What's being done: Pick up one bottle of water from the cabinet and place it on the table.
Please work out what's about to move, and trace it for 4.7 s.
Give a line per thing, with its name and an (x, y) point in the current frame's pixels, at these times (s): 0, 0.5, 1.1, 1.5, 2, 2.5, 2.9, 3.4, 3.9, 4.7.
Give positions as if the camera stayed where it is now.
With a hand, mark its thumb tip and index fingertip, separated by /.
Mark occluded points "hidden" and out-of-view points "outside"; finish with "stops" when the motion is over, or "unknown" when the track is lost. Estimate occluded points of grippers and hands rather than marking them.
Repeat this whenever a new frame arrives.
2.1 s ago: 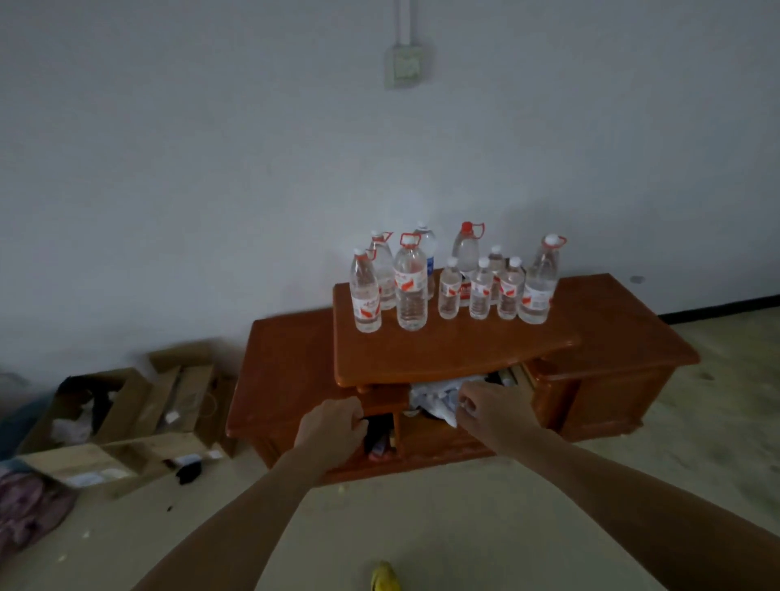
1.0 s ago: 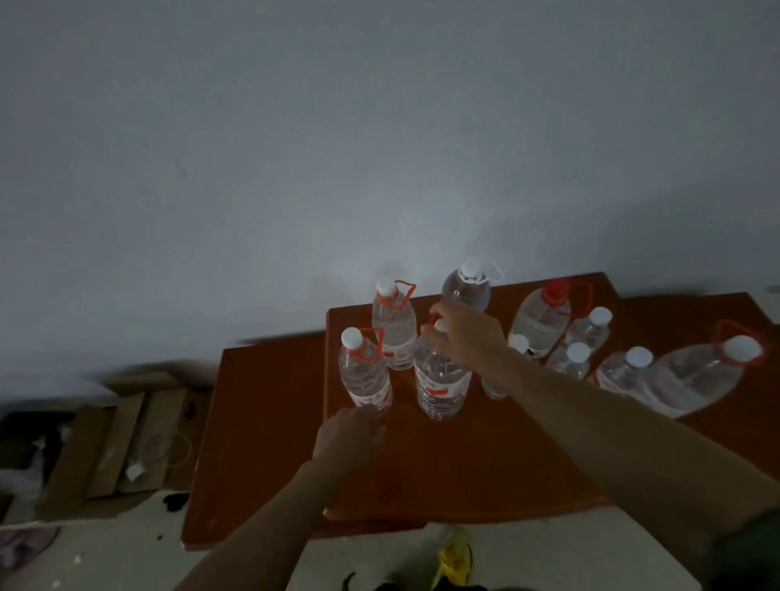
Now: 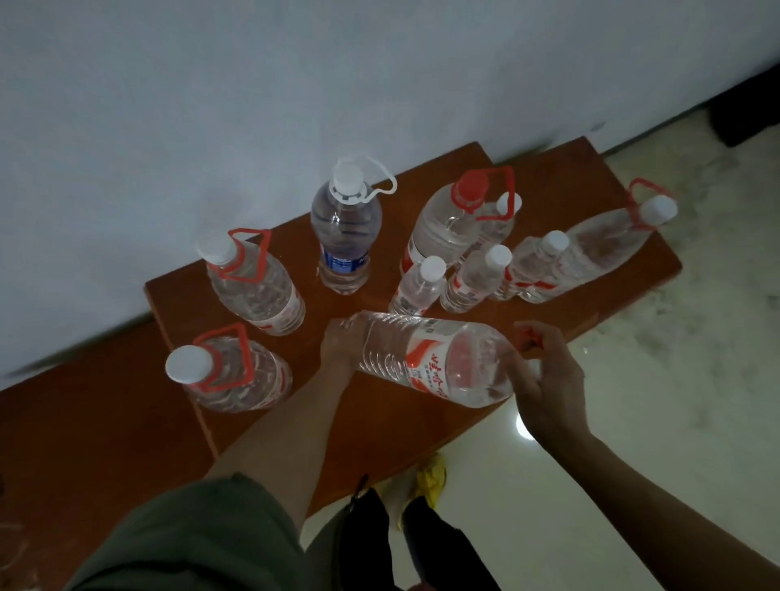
large ribbed water bottle with red handle: (436, 359) (430, 386) outside outside hidden hidden hidden hidden hidden hidden
left hand: (365, 313)/(359, 329) (344, 377)/(314, 374) outside unknown
right hand: (504, 344)/(515, 326) (527, 367)/(541, 359) outside unknown

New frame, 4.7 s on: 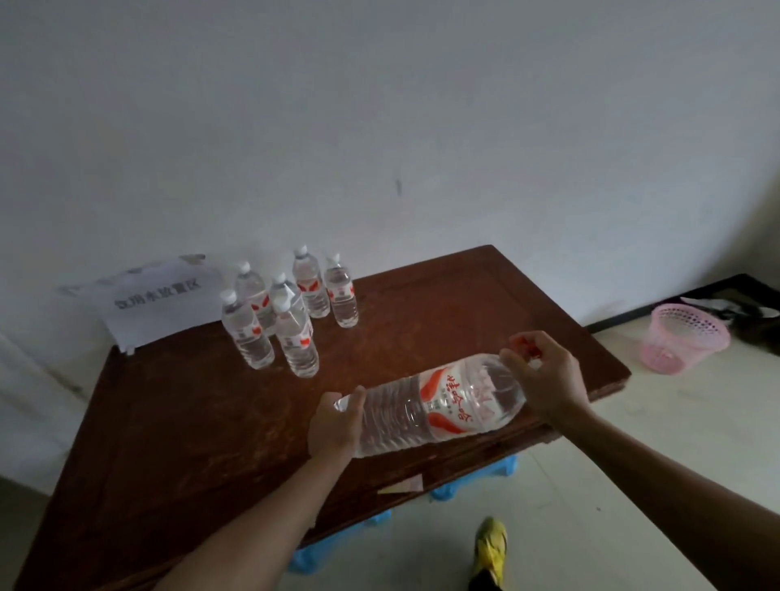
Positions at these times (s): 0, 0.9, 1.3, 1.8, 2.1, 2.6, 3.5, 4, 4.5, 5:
large ribbed water bottle with red handle: (439, 403) (431, 244) (409, 244) (381, 243) (381, 245) (392, 234) hidden hidden hidden hidden
left hand: (359, 386)/(344, 397) (392, 245)/(383, 273) (371, 269)/(373, 286) (373, 313)/(372, 318) (342, 331)/(339, 337) (287, 408)/(281, 417) unknown
right hand: (501, 351)/(511, 344) (451, 208)/(457, 204) (412, 196)/(418, 190) (368, 214)/(372, 200) (362, 215)/(366, 195) (308, 276)/(305, 268) unknown

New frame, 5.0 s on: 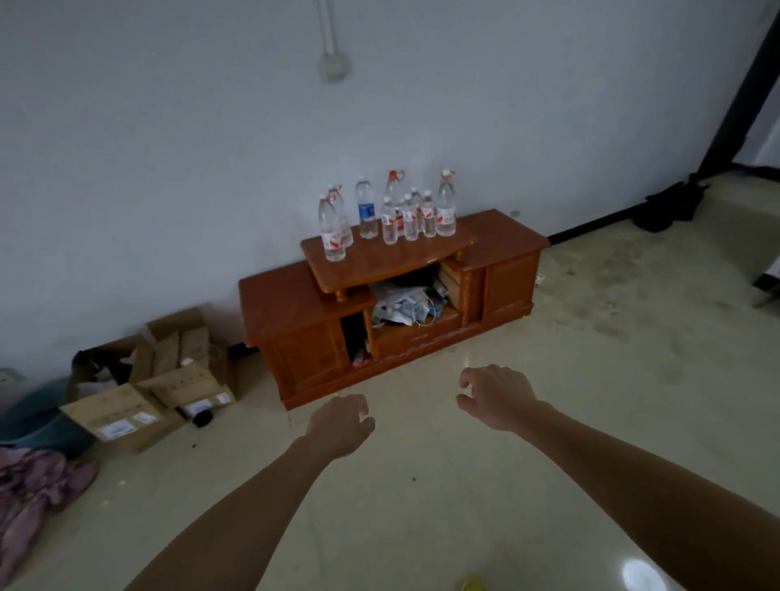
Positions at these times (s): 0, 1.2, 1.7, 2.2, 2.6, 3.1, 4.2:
tall smooth water bottle with red handle: (330, 229) (330, 229) (329, 227) (347, 234) (367, 249) (358, 254) (283, 347)
left hand: (375, 417)/(367, 412) (311, 224)/(310, 227) (304, 227)/(304, 230) (320, 229)/(318, 235) (338, 228)/(337, 238) (330, 229)/(326, 241) (275, 329)/(274, 366)
right hand: (456, 394)/(460, 381) (339, 194)/(343, 193) (313, 194)/(318, 196) (347, 197)/(351, 199) (368, 206)/(370, 207) (364, 208)/(366, 209) (280, 265)/(276, 272)

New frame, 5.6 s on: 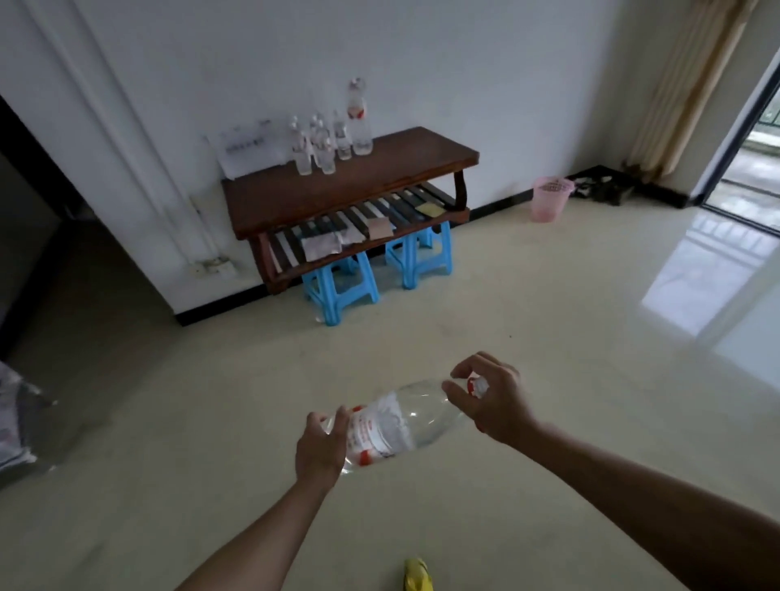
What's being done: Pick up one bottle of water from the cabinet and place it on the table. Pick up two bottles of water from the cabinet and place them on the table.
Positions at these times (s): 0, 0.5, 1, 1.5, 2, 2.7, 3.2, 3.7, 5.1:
tall smooth water bottle with red handle: (400, 422) (401, 253) (386, 168) (364, 133) (364, 123) (354, 127) (340, 114) (344, 113) hidden
left hand: (344, 404)/(330, 415) (366, 241)/(354, 256) (360, 159)/(352, 184) (341, 132)/(336, 144) (344, 124)/(340, 135) (338, 135)/(341, 148) (341, 151)/(340, 156) (325, 151)/(324, 156) (244, 409)/(245, 432)
right hand: (443, 383)/(456, 381) (430, 217)/(439, 215) (404, 138)/(411, 136) (378, 105)/(382, 104) (373, 94)/(377, 97) (349, 90)/(354, 93) (331, 93)/(333, 96) (326, 99)/(323, 96) (180, 371)/(160, 389)

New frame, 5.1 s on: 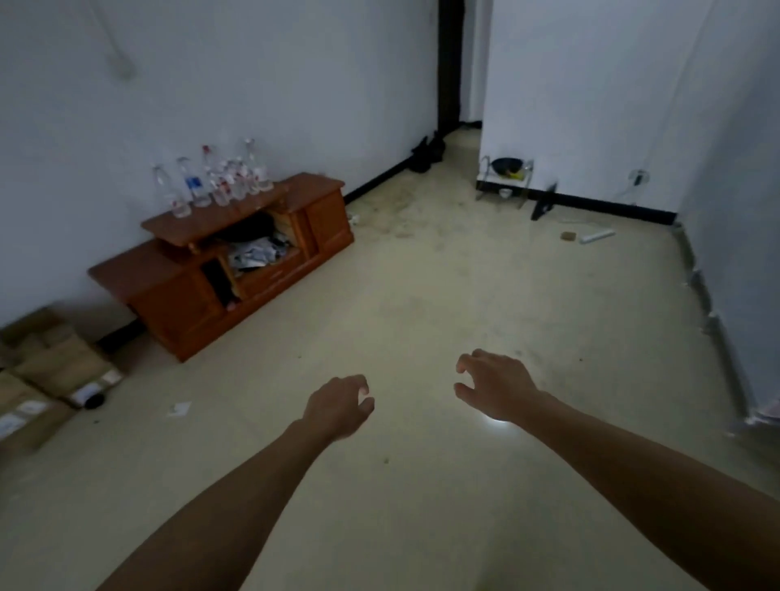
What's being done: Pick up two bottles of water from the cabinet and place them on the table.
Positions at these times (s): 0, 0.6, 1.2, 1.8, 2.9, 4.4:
small white-capped water bottle: hidden (212, 186) (212, 186) (212, 186) (212, 186) (190, 200)
small white-capped water bottle: hidden (228, 180) (228, 180) (228, 180) (228, 180) (201, 189)
left hand: (372, 394)/(365, 388) (276, 286)/(273, 289) (239, 217)/(237, 221) (220, 183)/(219, 188) (201, 158)/(197, 156) (182, 178)/(176, 182)
right hand: (455, 381)/(457, 365) (323, 259)/(325, 254) (273, 199)/(276, 197) (248, 167)/(249, 168) (215, 153)/(214, 150) (189, 172)/(189, 174)

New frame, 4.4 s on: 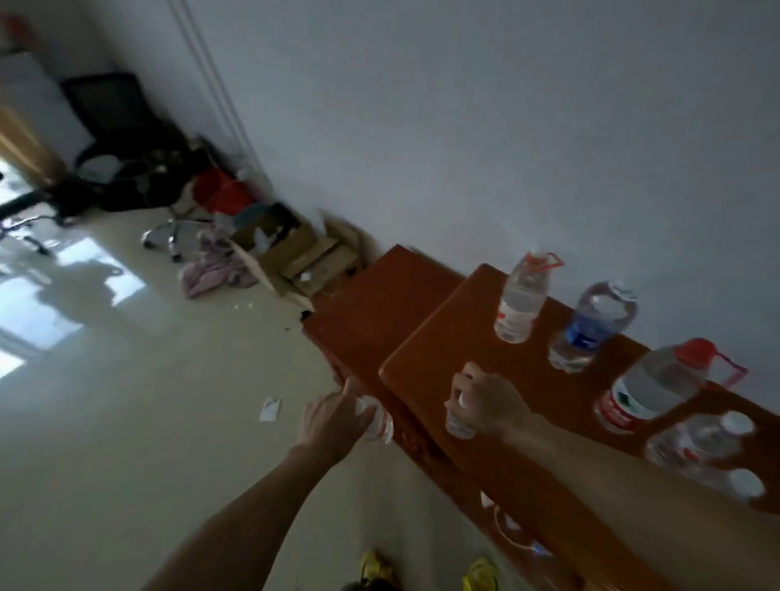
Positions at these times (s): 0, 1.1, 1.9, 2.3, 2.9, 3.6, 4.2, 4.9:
small white-capped water bottle: (373, 419) outside outside outside hidden hidden hidden hidden
small white-capped water bottle: (462, 417) outside outside outside outside hidden hidden hidden
left hand: (377, 404)/(359, 391) outside outside unknown
right hand: (445, 399)/(456, 392) outside outside outside outside unknown

